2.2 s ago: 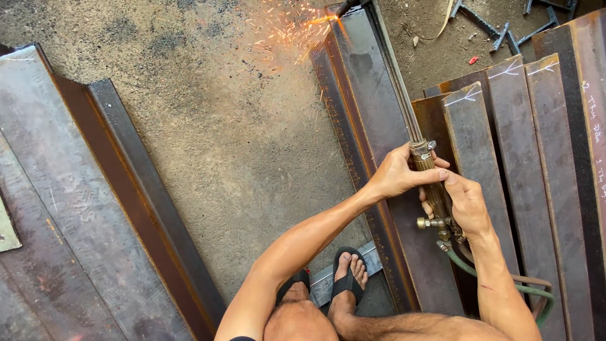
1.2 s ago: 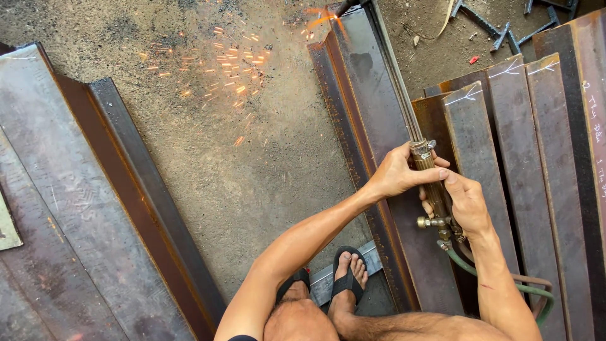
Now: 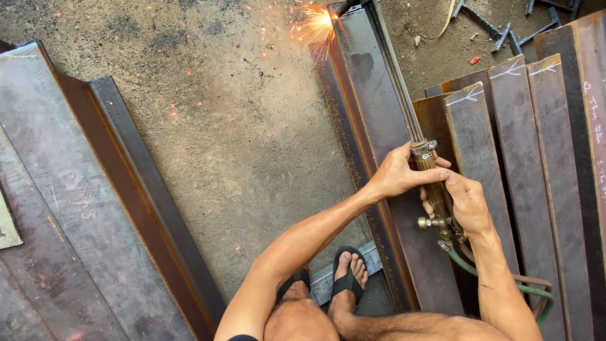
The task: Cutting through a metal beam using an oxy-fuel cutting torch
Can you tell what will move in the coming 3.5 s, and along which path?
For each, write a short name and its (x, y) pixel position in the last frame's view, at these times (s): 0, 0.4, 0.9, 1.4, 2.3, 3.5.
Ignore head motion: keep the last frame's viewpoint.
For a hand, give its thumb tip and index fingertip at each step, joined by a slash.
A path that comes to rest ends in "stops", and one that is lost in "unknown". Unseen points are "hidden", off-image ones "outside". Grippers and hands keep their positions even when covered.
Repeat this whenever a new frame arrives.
right hand: (448, 173)/(426, 175) (449, 173)/(426, 174) (448, 173)/(425, 171) (448, 173)/(426, 170) (448, 173)/(424, 174) (445, 170)/(426, 191)

